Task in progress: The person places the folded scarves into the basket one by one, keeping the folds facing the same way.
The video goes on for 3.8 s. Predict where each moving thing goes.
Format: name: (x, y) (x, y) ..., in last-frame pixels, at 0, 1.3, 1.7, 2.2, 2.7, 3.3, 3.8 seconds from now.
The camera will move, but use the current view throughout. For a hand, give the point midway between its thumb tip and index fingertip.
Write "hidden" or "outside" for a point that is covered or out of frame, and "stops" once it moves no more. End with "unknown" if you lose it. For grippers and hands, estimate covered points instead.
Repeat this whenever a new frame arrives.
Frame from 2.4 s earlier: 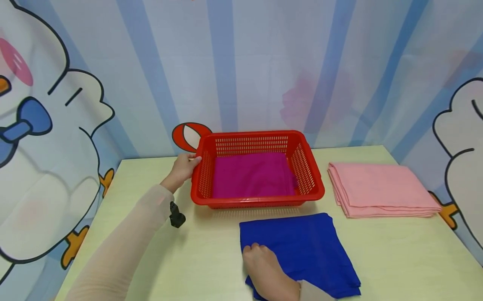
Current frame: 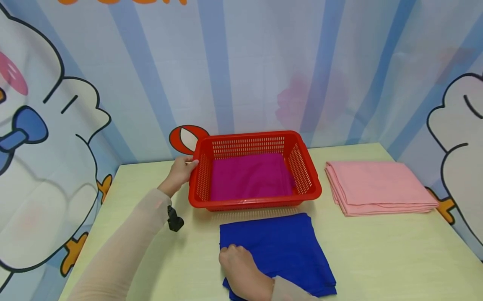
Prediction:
left hand: (200, 159) (200, 158) (198, 159) (193, 161) (189, 169) (189, 180) (192, 192)
right hand: (229, 251) (226, 252) (221, 260) (226, 254) (241, 243) (256, 237) (277, 238)

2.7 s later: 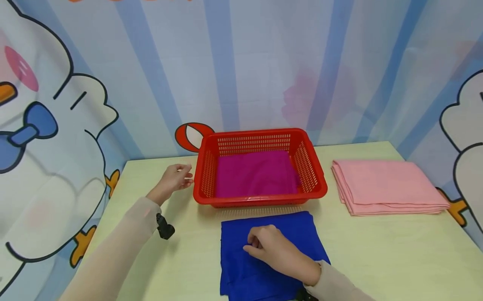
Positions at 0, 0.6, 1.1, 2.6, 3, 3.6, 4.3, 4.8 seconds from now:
left hand: (194, 166) (194, 177) (197, 189) (217, 223) (219, 227) (222, 232) (226, 237) (229, 239)
right hand: (244, 241) (260, 235) (281, 236) (311, 227) (309, 229) (308, 229) (307, 233) (306, 234)

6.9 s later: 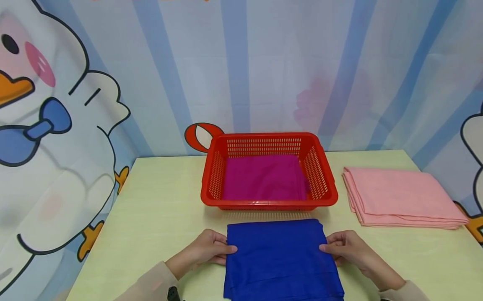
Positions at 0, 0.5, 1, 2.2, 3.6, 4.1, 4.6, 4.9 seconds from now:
left hand: (237, 241) (237, 240) (236, 240) (236, 239) (234, 237) (234, 235) (233, 231) (232, 228)
right hand: (313, 239) (314, 238) (314, 237) (317, 236) (320, 235) (322, 235) (323, 232) (324, 230)

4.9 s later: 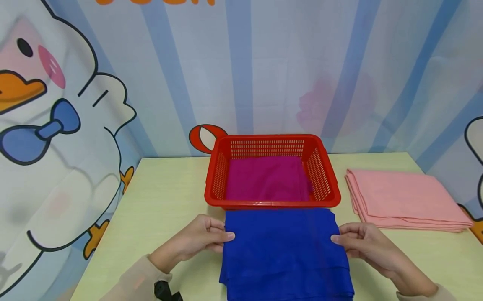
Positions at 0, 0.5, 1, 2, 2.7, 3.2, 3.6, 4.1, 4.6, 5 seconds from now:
folded blue scarf: (285, 253) (284, 249) (282, 246) (276, 231) (272, 217) (271, 205) (271, 198) (271, 190) (270, 184) (270, 178)
left hand: (235, 228) (233, 223) (231, 218) (224, 206) (222, 190) (223, 180) (223, 175) (223, 168) (223, 164) (224, 158)
right hand: (327, 231) (327, 225) (326, 222) (321, 206) (317, 194) (314, 182) (312, 176) (311, 169) (311, 164) (311, 159)

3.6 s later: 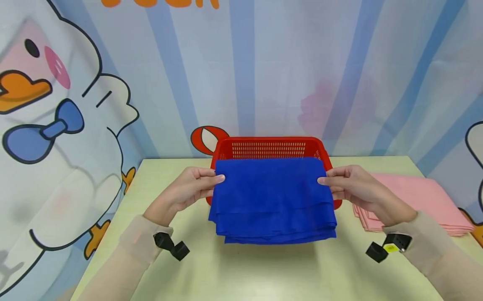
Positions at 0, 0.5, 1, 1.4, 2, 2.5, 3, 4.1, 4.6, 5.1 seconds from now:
folded blue scarf: (272, 200) (272, 191) (271, 186) (272, 179) (271, 172) (270, 167) (269, 165) (267, 168) stops
left hand: (224, 176) (225, 169) (225, 165) (226, 159) (227, 153) (227, 148) (227, 143) (230, 147) stops
right hand: (314, 178) (312, 171) (313, 166) (312, 161) (310, 154) (308, 150) (306, 148) (299, 152) stops

